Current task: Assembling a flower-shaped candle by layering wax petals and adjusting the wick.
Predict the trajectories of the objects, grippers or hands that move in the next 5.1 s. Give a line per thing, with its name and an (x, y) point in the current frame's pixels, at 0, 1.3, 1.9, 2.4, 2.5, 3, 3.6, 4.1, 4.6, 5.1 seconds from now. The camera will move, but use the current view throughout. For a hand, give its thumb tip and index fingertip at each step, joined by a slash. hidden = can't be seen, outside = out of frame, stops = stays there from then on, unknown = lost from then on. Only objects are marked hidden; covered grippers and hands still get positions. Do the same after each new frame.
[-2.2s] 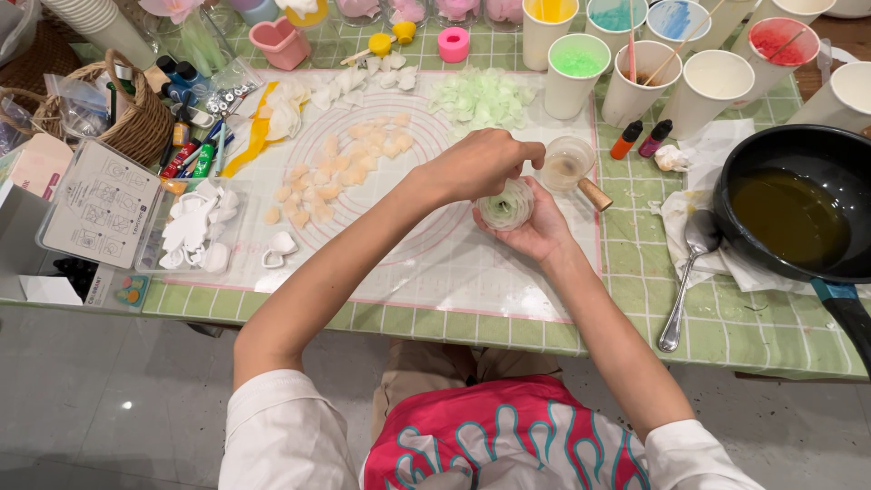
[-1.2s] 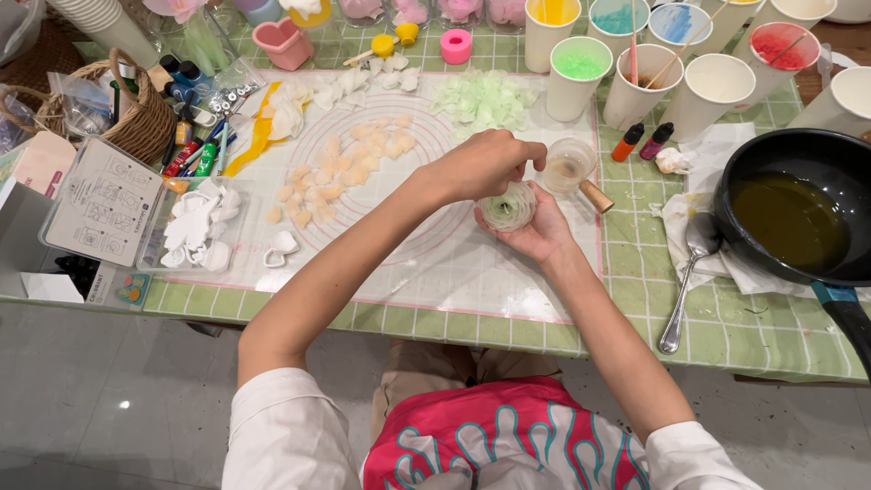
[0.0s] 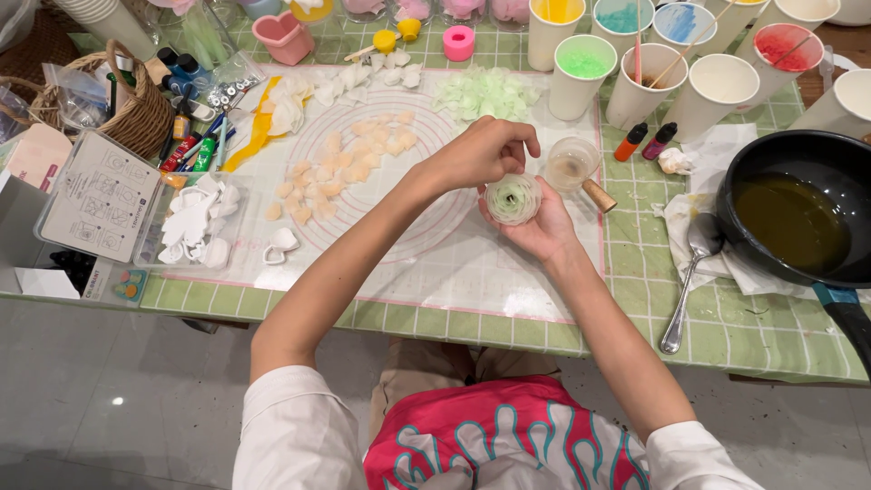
left hand: (505, 162)/(530, 156) (518, 165)/(547, 159) (513, 164)/(535, 155) (516, 166)/(534, 157) (516, 166)/(536, 158) (519, 169)/(537, 159) (500, 167)/(500, 165) stops

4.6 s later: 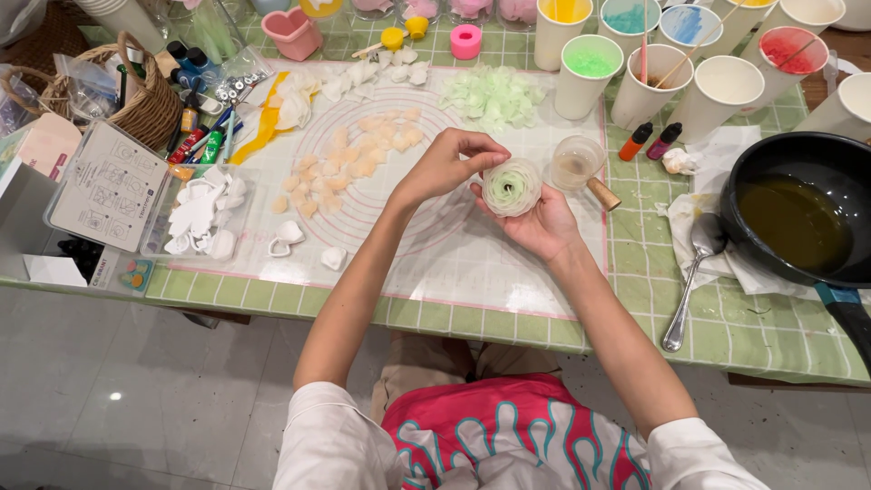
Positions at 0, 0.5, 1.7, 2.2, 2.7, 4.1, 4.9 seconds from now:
pale green and white wax flower candle: (512, 188) (513, 188) (517, 180) (510, 186) (513, 184) (529, 185) (526, 182)
left hand: (501, 162)/(506, 159) (504, 157)/(507, 158) (489, 148)/(493, 149) (486, 161)/(495, 152) (492, 155)/(501, 153) (516, 231)/(529, 137) (498, 176)/(499, 170)
right hand: (526, 174)/(495, 162) (527, 171)/(497, 162) (539, 160)/(498, 160) (531, 163)/(495, 162) (532, 165)/(496, 162) (547, 164)/(509, 169) (543, 163)/(508, 148)

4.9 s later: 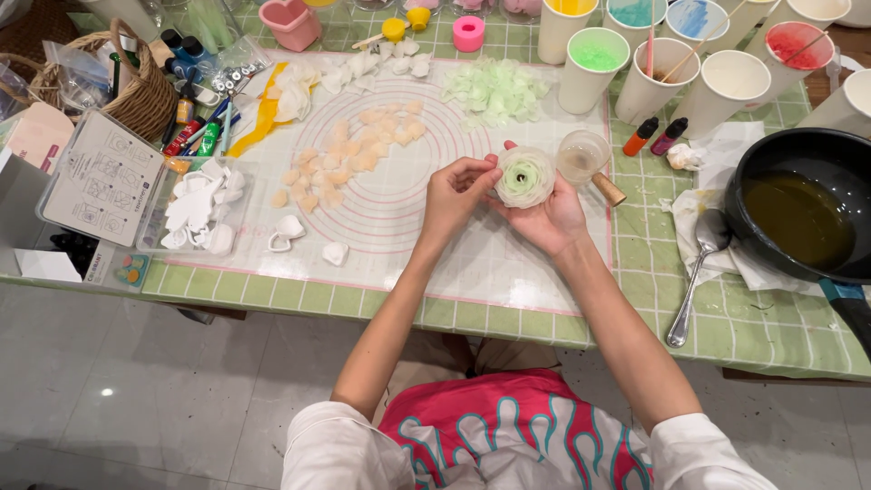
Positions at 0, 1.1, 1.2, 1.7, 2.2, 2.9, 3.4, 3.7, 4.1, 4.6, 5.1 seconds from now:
pale green and white wax flower candle: (524, 178) (525, 184) (525, 183) (525, 183) (525, 183) (525, 182) (524, 183) (519, 185) (516, 190) stops
left hand: (497, 172)/(497, 165) (501, 170)/(502, 171) (500, 170)/(502, 170) (496, 176)/(502, 165) (498, 179)/(501, 164) (506, 194)/(501, 156) (503, 193)/(499, 156) (404, 111)/(404, 89) (345, 75)/(339, 76) (353, 78)/(345, 76) (549, 97)/(555, 89)

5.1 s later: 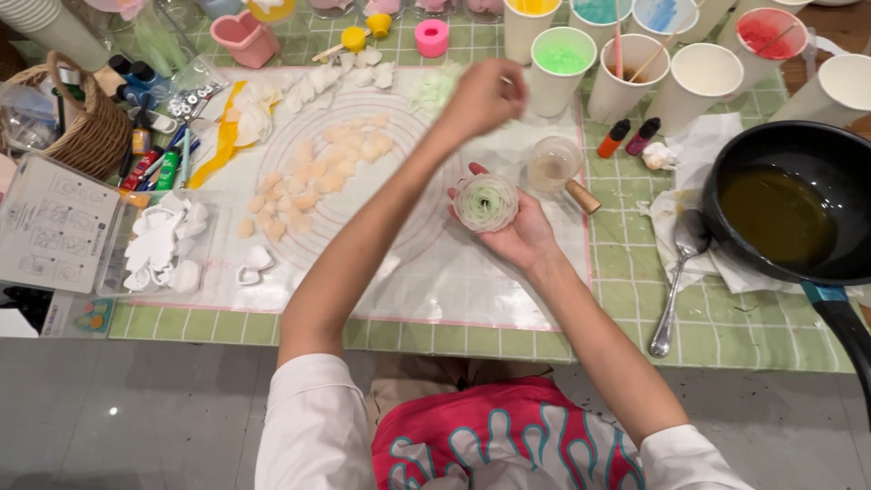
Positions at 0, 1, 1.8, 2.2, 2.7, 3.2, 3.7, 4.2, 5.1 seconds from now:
white wax petal: hidden (557, 153) (489, 167) (490, 180) (488, 183) stops
left hand: (517, 104)/(522, 96) (546, 141)/(551, 141) (477, 157)/(485, 157) (474, 172)/(488, 171) (465, 175)/(488, 173) (470, 176)/(489, 175) (480, 177)/(491, 175) stops

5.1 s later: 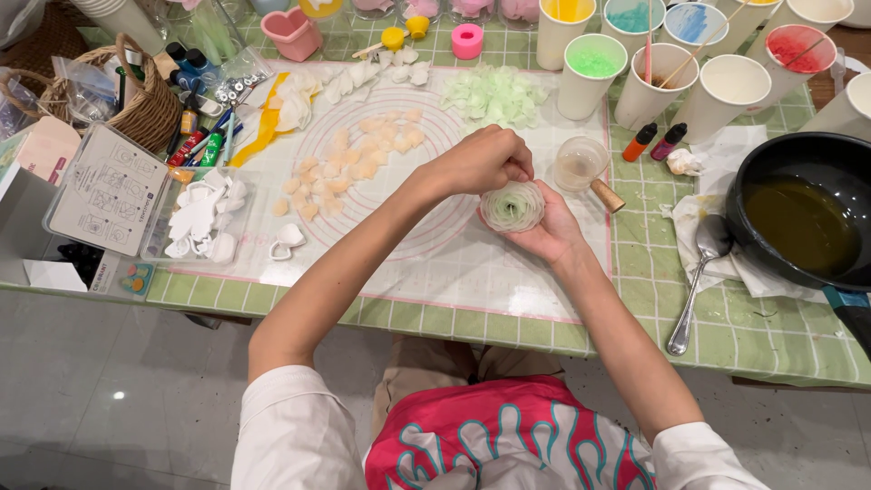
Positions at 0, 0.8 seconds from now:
left hand: (517, 177)/(525, 176) (517, 159)/(529, 157)

